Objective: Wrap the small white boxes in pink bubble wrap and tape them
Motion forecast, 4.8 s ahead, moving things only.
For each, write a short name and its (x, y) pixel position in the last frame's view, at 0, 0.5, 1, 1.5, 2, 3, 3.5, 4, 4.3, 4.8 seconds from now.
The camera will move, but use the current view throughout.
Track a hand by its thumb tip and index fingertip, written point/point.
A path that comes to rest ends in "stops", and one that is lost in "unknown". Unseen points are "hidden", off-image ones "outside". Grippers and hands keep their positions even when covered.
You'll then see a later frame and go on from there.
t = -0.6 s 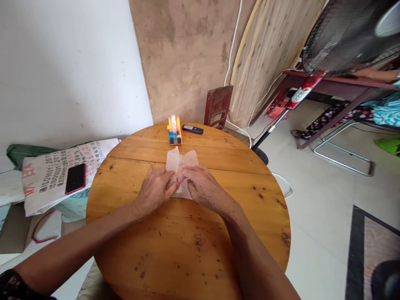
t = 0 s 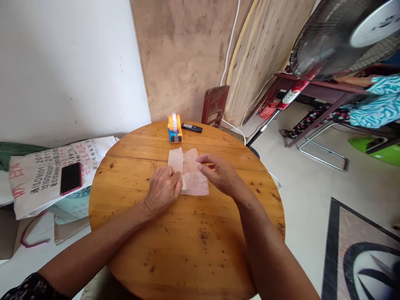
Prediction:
pink bubble wrap sheet: (188, 172) (188, 173) (183, 171) (180, 170) stops
left hand: (179, 177)/(179, 179) (180, 177)/(179, 182) (180, 179)/(181, 185) (180, 180)/(180, 167) (177, 183)/(180, 176) stops
right hand: (201, 169)/(196, 166) (195, 179)/(199, 166) (183, 177)/(185, 166) (187, 185)/(183, 168) (188, 181)/(182, 165) (181, 161)/(178, 164) (182, 160)/(187, 145) (178, 158)/(184, 158) (179, 158)/(185, 157) (176, 155)/(183, 155)

